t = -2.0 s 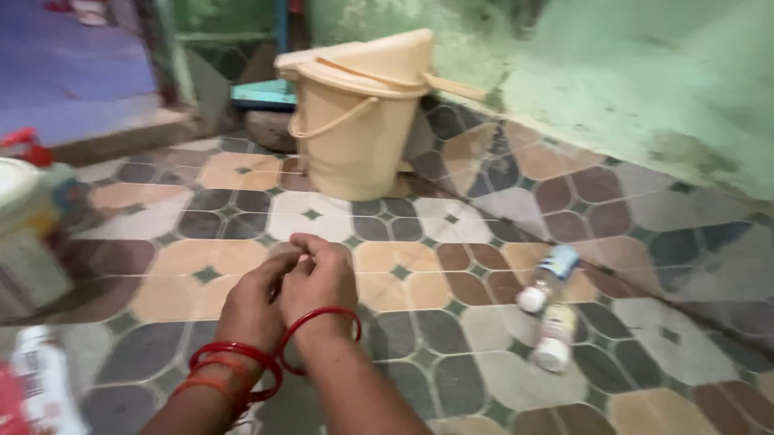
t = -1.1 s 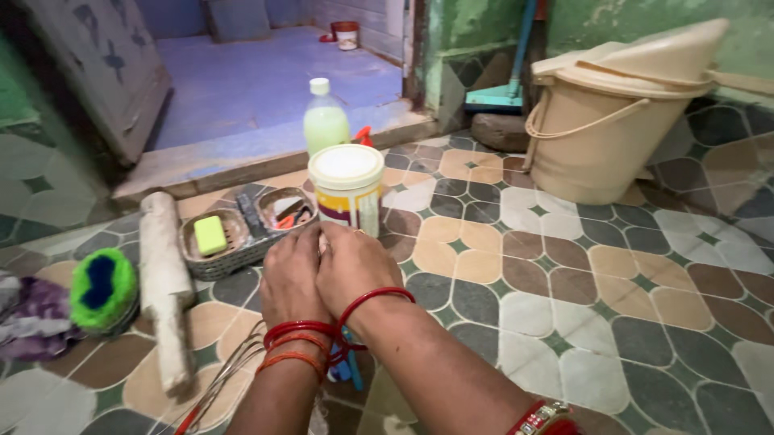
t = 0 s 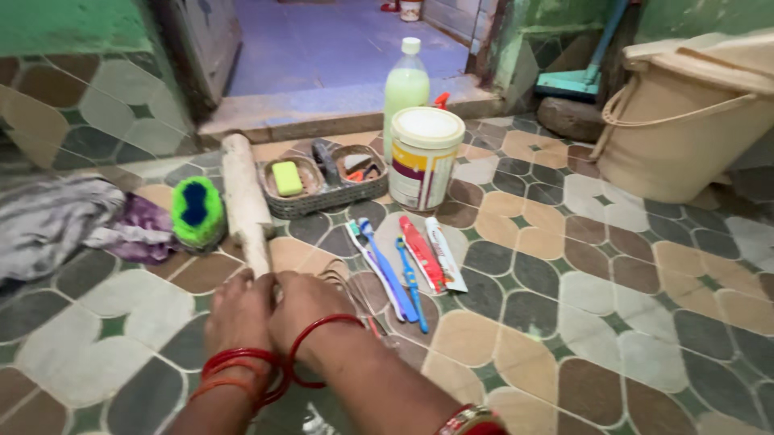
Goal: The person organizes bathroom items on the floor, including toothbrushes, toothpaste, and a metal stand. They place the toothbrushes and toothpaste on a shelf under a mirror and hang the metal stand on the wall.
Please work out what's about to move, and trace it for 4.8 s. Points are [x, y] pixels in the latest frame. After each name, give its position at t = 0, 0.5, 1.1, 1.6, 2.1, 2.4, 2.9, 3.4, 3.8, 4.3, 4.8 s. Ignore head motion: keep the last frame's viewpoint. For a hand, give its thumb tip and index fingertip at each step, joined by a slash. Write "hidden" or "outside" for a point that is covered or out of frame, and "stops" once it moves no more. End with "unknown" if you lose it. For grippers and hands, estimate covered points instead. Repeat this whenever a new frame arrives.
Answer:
bunch of toothbrushes: [389, 273] [389, 273] [389, 273] [389, 273] [389, 273] [389, 273] [398, 237] [392, 233] [400, 242] [392, 256] [388, 256]
left hand: [272, 301]/[272, 276] [307, 328]/[297, 292] [385, 299]/[383, 259] [400, 297]/[399, 277] [388, 286]/[385, 257] [378, 291]/[376, 259] [384, 281]/[368, 247] [384, 275]/[342, 250] [366, 260]/[345, 250] [359, 276]/[340, 271] [366, 277]/[362, 268]
right hand: [273, 305]/[277, 292] [311, 326]/[314, 294] [394, 281]/[391, 256] [416, 295]/[412, 276] [404, 281]/[402, 263] [403, 298]/[403, 284] [397, 295]/[385, 275] [388, 286]/[372, 273] [381, 259]/[368, 266] [378, 278]/[368, 274] [368, 276]/[365, 280]

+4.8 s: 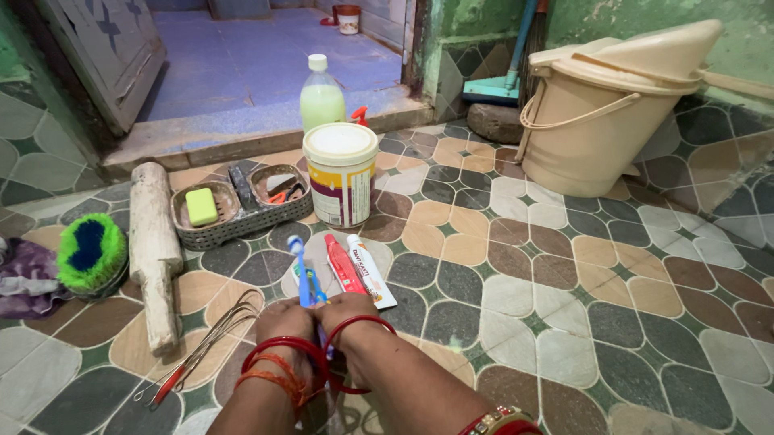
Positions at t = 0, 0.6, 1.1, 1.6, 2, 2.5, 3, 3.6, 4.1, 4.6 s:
bunch of toothbrushes: [306, 288] [298, 271] [269, 252] [119, 251] outside [27, 286] [142, 225] outside outside hidden
left hand: [316, 308]/[313, 298] [305, 298]/[303, 284] [279, 299]/[279, 262] [143, 301]/[173, 270] [99, 295]/[108, 287] [122, 244]/[142, 257] [185, 206]/[202, 220] [194, 45]/[213, 59] outside outside
right hand: [314, 308]/[313, 312] [312, 288]/[310, 294] [275, 277]/[277, 279] [171, 280]/[192, 276] [102, 336]/[108, 332] [110, 297]/[137, 332] [188, 275]/[196, 283] [195, 64]/[186, 53] outside outside

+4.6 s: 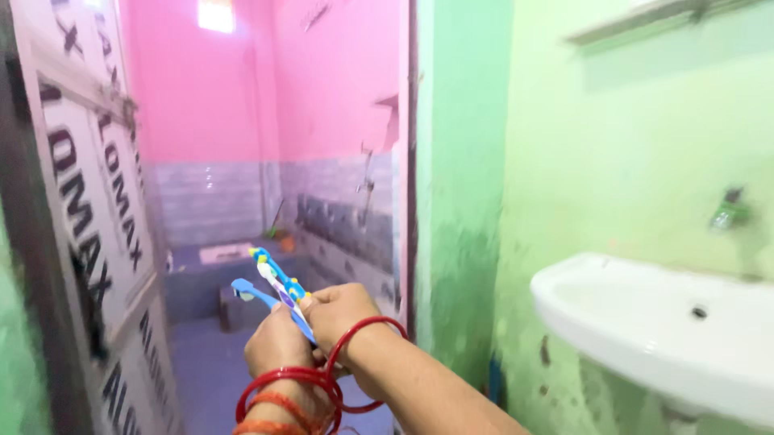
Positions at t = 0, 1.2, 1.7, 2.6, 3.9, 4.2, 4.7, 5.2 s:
bunch of toothbrushes: [284, 295] outside outside outside outside outside outside outside
left hand: [284, 304]/[301, 316] [495, 27]/[519, 42] outside/[573, 18] [585, 40]/[604, 52] [711, 1]/[703, 15] [687, 7]/[686, 27] [721, 25]/[692, 55] [731, 30]/[710, 48]
right hand: [302, 299]/[293, 319] outside/[518, 24] outside/[573, 3] [688, 12]/[650, 18] [750, 16]/outside outside [762, 20]/[718, 17] [754, 32]/[728, 19]

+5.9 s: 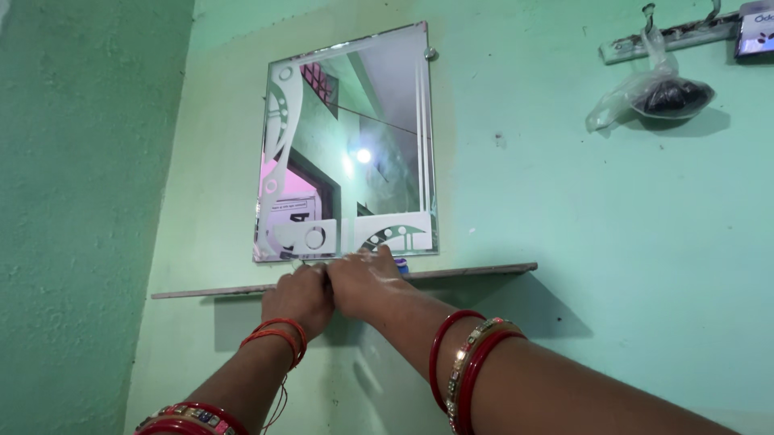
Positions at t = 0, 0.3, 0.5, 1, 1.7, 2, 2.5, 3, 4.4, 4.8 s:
bunch of toothbrushes: [399, 266] hidden hidden hidden [348, 218] stops
left hand: [325, 284]/[325, 282] [330, 282]/[329, 277] [334, 266]/[333, 265] [338, 278]/[337, 261] [303, 292]/[298, 255] [259, 294]/[260, 257] [109, 348]/[121, 301] outside unknown
right hand: [344, 285]/[339, 284] [352, 282]/[348, 279] [346, 267]/[349, 261] [351, 272]/[356, 269] [316, 286]/[315, 268] [277, 293]/[276, 273] [124, 342]/[135, 323] outside unknown

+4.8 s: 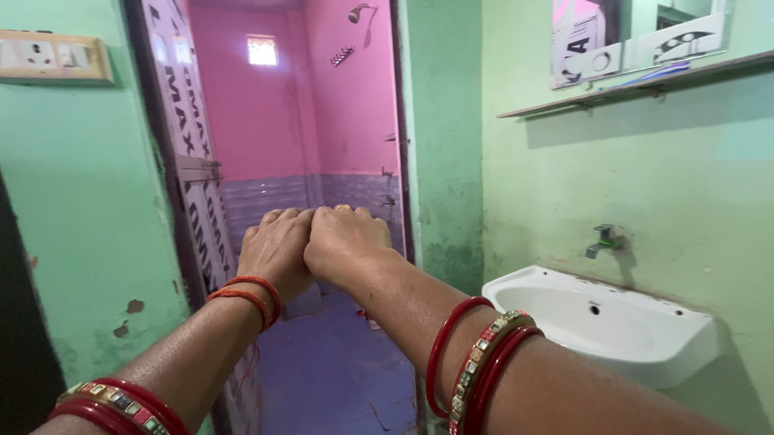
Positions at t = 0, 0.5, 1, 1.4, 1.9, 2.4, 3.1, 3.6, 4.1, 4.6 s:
left hand: [317, 255]/[317, 223] [271, 266]/[273, 231] [286, 284]/[276, 237] [283, 293]/[276, 260] [285, 361]/[282, 336] outside outside outside outside outside
right hand: [328, 248]/[329, 234] [277, 260]/[283, 245] [281, 279]/[287, 251] [283, 286]/[286, 271] [284, 363]/[286, 346] outside outside outside outside outside

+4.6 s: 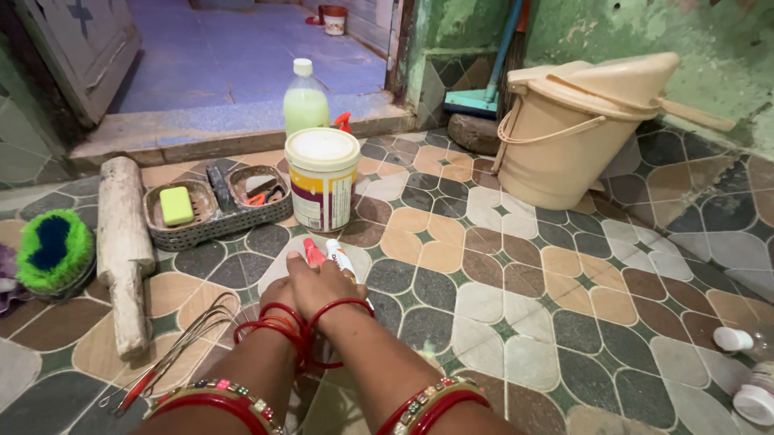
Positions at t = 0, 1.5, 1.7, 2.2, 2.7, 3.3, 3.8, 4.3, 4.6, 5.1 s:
red toothpaste tube: [314, 256] [322, 227] [306, 207] [155, 94] outside outside hidden hidden hidden hidden
white toothpaste tube: [341, 260] [332, 233] [319, 215] [226, 135] [178, 72] [153, 21] outside outside hidden hidden
left hand: [312, 270]/[309, 282] [310, 260]/[301, 258] [304, 241]/[293, 238] [237, 168]/[237, 182] [151, 112]/[174, 117] [211, 101]/[192, 89] outside outside outside unknown
right hand: [289, 257]/[325, 266] [313, 245]/[331, 261] [310, 235]/[315, 244] [248, 182]/[244, 179] [238, 146]/[238, 125] [220, 94]/[217, 98] outside outside outside unknown

